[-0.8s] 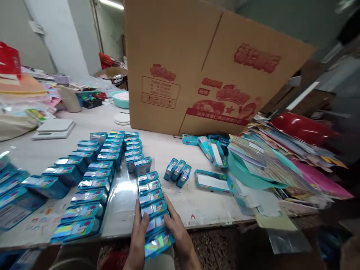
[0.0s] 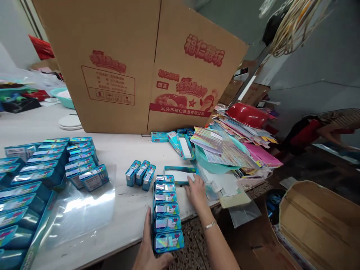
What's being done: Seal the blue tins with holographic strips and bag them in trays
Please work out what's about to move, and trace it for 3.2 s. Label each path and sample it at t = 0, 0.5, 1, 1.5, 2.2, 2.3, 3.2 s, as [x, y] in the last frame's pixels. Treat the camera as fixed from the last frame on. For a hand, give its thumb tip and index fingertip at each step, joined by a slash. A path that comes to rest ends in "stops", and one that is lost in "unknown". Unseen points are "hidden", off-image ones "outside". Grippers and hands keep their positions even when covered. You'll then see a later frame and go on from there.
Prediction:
blue display tray filled with tins: [166, 211] [177, 199] [187, 186] stops
blue cardboard display tray: [180, 175] [205, 178] [134, 232] [111, 232] stops
three blue tins: [141, 174] [141, 174] [141, 174] [141, 174] [148, 176] [149, 177] [110, 204]
right hand: [187, 185]/[187, 179] [204, 214]/[202, 202] [131, 266]/[127, 261] [159, 179]/[163, 171] [158, 162]/[145, 163] [164, 166]/[152, 162] [124, 194]/[127, 182]

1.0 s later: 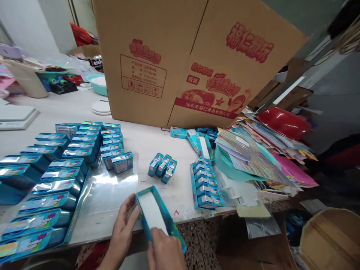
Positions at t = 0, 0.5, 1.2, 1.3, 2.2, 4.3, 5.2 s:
blue cardboard display tray: [157, 218] [138, 213] stops
three blue tins: [163, 167] [163, 167] [169, 169] [173, 170] [137, 188] [160, 172] [160, 172]
three blue tins: [116, 157] [116, 157] [116, 157] [116, 157] [116, 157] [112, 158] [164, 196]
left hand: [137, 205]/[132, 193] [147, 172]/[137, 164] unknown
right hand: [153, 246]/[149, 240] [182, 174]/[185, 167] [182, 157]/[167, 156] [189, 163]/[175, 157] [151, 183]/[151, 171] [124, 142]/[111, 143] [181, 196]/[179, 181]

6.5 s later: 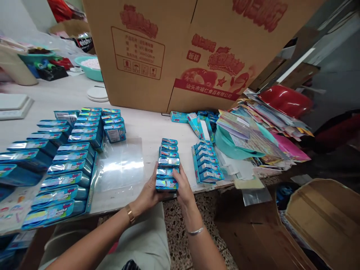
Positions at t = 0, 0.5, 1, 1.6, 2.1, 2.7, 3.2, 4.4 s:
blue cardboard display tray: [168, 173] [168, 172] [167, 172] [168, 172] [165, 167] [159, 152] [167, 162] [168, 172]
three blue tins: [169, 147] [169, 148] [167, 149] [169, 150] [174, 148] [168, 141] [171, 145] [164, 157]
three blue tins: [168, 173] [169, 176] [165, 173] [169, 174] [165, 167] [151, 150] [166, 163] [171, 176]
left hand: [170, 194]/[156, 163] [169, 196]/[157, 164] [167, 195]/[156, 167] [163, 191]/[154, 165] [165, 182]/[162, 166] [138, 150]/[141, 149] [167, 172]/[162, 159] [167, 198]/[160, 174]
right hand: [174, 170]/[176, 159] [173, 172]/[175, 161] [158, 181]/[160, 161] [196, 174]/[192, 164] [179, 182]/[175, 168] [132, 175]/[143, 155] [180, 165]/[177, 156] [161, 186]/[190, 179]

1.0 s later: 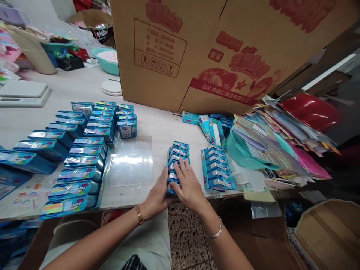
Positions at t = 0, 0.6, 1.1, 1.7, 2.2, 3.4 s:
blue cardboard display tray: [177, 174] [179, 174] [178, 170] [173, 154] [179, 164] [178, 174]
three blue tins: [180, 151] [181, 152] [189, 151] [184, 143] [185, 147] [177, 158]
three blue tins: [176, 175] [179, 176] [179, 170] [168, 153] [178, 165] [181, 178]
left hand: [176, 197]/[167, 168] [173, 193]/[164, 165] [176, 185]/[174, 168] [151, 149]/[154, 149] [179, 175]/[174, 160] [177, 201]/[171, 175]
right hand: [169, 183]/[173, 163] [209, 181]/[204, 168] [192, 188]/[188, 171] [147, 176]/[158, 156] [193, 169]/[189, 159] [172, 188]/[200, 184]

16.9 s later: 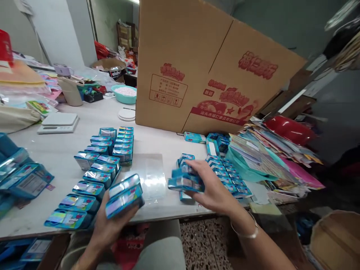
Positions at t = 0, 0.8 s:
pair of blue tins: [186, 180] [192, 186]
right hand: [188, 187]/[185, 161] [201, 196]/[189, 176]

